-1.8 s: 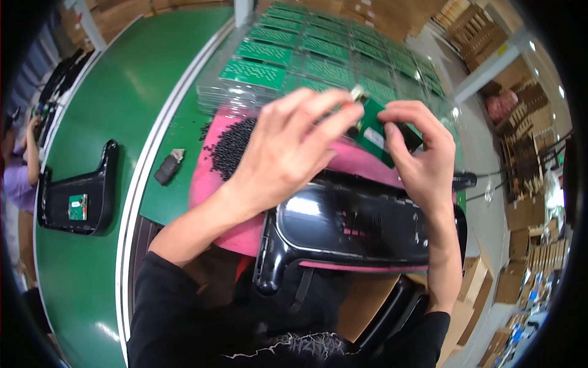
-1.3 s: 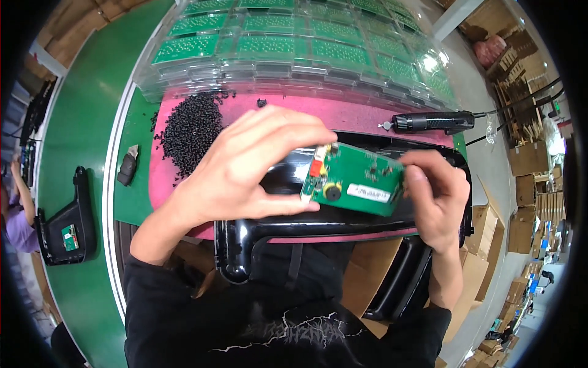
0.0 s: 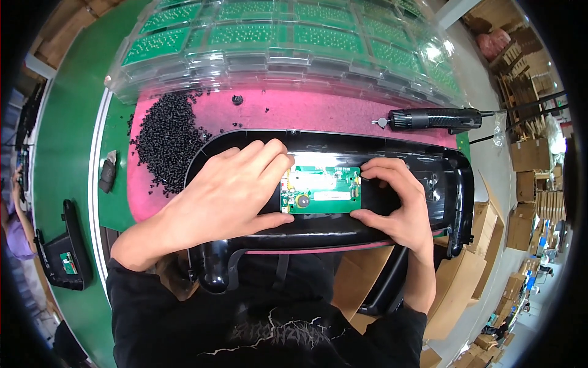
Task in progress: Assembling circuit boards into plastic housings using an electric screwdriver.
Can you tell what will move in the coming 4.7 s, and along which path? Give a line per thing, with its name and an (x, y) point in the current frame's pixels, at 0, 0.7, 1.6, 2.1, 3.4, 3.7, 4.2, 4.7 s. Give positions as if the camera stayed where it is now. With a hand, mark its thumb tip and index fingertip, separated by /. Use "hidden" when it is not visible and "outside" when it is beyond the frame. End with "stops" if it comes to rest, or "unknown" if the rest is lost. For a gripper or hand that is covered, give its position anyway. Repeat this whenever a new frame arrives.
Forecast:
green circuit board: (322, 189) (316, 185) (295, 180) stops
black electric screwdriver: (434, 120) (434, 120) (434, 120) (437, 99) (390, 266) (397, 266) (424, 186) (408, 168)
left hand: (280, 212)/(286, 167) (277, 212)/(283, 165) (204, 129)/(207, 104) (203, 129)/(206, 122) (273, 185)/(284, 177) (269, 187)/(283, 179) (268, 181)/(249, 172) (268, 199)/(276, 185)
right hand: (359, 212)/(368, 176) (357, 209)/(363, 173) (468, 131)/(479, 111) (469, 83)/(468, 69) outside/(489, 305) outside/(483, 299) (492, 207)/(440, 147) (472, 190)/(418, 142)

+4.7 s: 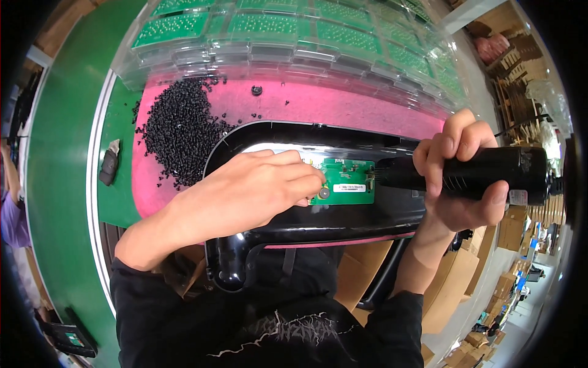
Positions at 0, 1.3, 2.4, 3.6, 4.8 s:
black electric screwdriver: (461, 174) (455, 197) (438, 147) (445, 206) (449, 210)
left hand: (302, 204)/(311, 189) (316, 190)/(319, 172) (300, 173)/(296, 164) (312, 195)/(312, 178) (305, 183)/(303, 174)
right hand: (510, 193)/(462, 149) (547, 237)/(513, 174) (443, 154)/(388, 112) (526, 276)/(501, 213) (488, 317)/(462, 225)

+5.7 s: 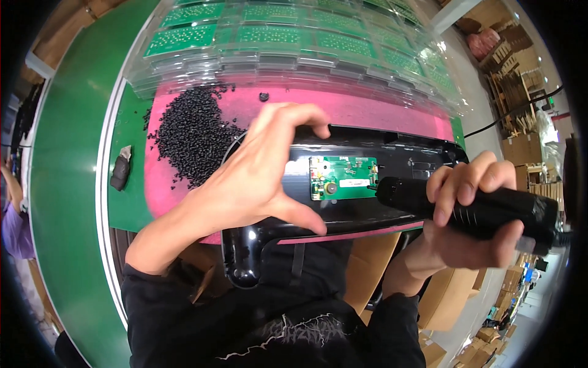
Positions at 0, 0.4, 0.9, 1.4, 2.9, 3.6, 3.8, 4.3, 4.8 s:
green circuit board: (344, 178) (344, 178) (344, 178) (347, 190) hidden (62, 234) stops
black plastic housing: (344, 182) (344, 182) (344, 182) (345, 193) (55, 173) (49, 213) stops
black electric screwdriver: (467, 207) (464, 196) (460, 189) (452, 151) (409, 111) stops
black plastic housing: hidden hidden hidden hidden (382, 261) (459, 275) (465, 262) (360, 187) (356, 184)
left hand: (318, 212)/(321, 126) (294, 167)/(295, 148) (299, 175)/(312, 169) (295, 157)/(303, 131) (57, 174)/(47, 171) (198, 151)/(214, 131) (284, 213)/(302, 194) (283, 208)/(275, 193) (309, 145)/(304, 136)
right hand: (523, 243)/(489, 181) (510, 212)/(477, 169) (498, 203)/(459, 168) (490, 125)/(474, 120) (368, 266)/(376, 263) (458, 296)/(462, 291) (474, 287)/(480, 276) (392, 247)/(389, 244) (293, 39)/(296, 12)

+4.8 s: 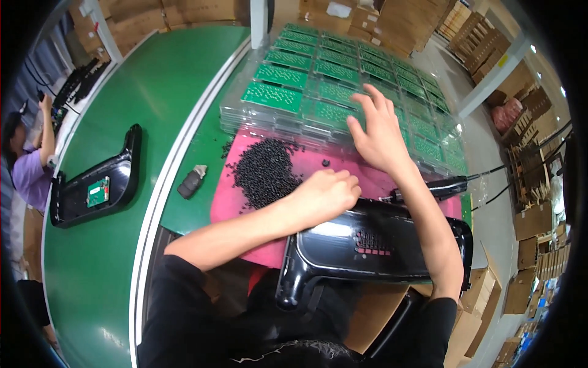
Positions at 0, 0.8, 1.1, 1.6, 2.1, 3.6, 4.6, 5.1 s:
black electric screwdriver: (430, 190) (430, 190) (430, 190) (430, 190) (430, 190) (430, 190) (422, 161) (437, 220)
black plastic housing: (377, 242) (359, 240) stops
green circuit board: (379, 130) (369, 186) (375, 215) (359, 261) (364, 233) (360, 231) (359, 226) (359, 226)
left hand: (348, 204)/(346, 196) (328, 175)/(366, 144) (348, 219)/(372, 185) (328, 261)/(360, 225) (334, 243)/(352, 207) (327, 242)/(345, 207) (325, 161)/(328, 158) (342, 214)/(347, 203)
right hand: (352, 118)/(358, 96) (392, 189)/(389, 161) (407, 223)/(417, 214) (395, 272)/(393, 257) (385, 257)/(395, 221) (383, 255)/(390, 214) (422, 147)/(421, 131) (500, 224)/(479, 192)

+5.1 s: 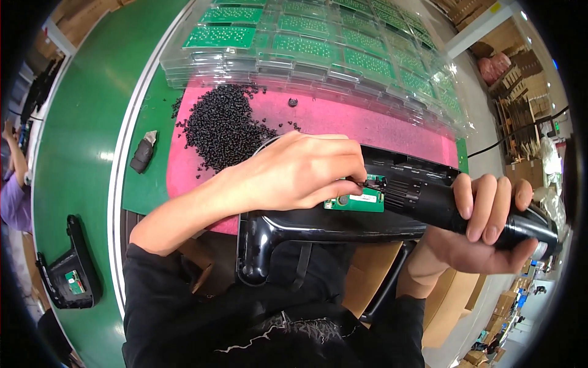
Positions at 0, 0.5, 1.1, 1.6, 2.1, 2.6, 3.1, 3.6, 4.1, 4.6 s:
black electric screwdriver: (467, 212) (469, 217) (477, 193) (485, 178) (476, 169) (474, 166) (479, 221) (470, 220) (452, 174) (446, 166)
left hand: (347, 188)/(354, 175) (355, 202)/(362, 178) (348, 205)/(354, 180) (350, 177)/(348, 163) (341, 202)/(345, 185) (339, 203)/(343, 186) (353, 194)/(353, 179) (346, 202)/(346, 191) (347, 154)/(325, 153) (339, 166)/(335, 157)
right hand: (534, 245)/(523, 201) (529, 258)/(518, 203) (542, 218)/(516, 169) (512, 172)/(493, 142) (507, 161)/(481, 136) (489, 156)/(463, 134) (538, 272)/(532, 213) (519, 289)/(519, 222) (484, 180)/(453, 143) (491, 174)/(441, 131)

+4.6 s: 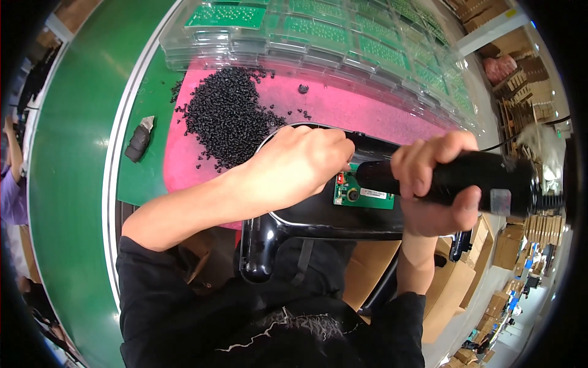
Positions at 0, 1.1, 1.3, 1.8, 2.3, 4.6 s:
black electric screwdriver: (446, 180) (458, 222) (457, 217) (454, 219) (451, 232) (377, 83)
black plastic housing: (362, 188) (362, 188) (362, 188) (362, 188) (362, 188) (132, 93)
left hand: (341, 166)/(338, 157) (349, 169)/(338, 166) (346, 167)/(339, 165) (341, 183)/(346, 174) (347, 191)/(353, 178) (82, 108)/(72, 95)
right hand: (487, 198)/(444, 147) (502, 227)/(482, 194) (497, 216)/(473, 188) (503, 241)/(479, 190) (515, 292)/(510, 227) (352, 282)/(349, 278)

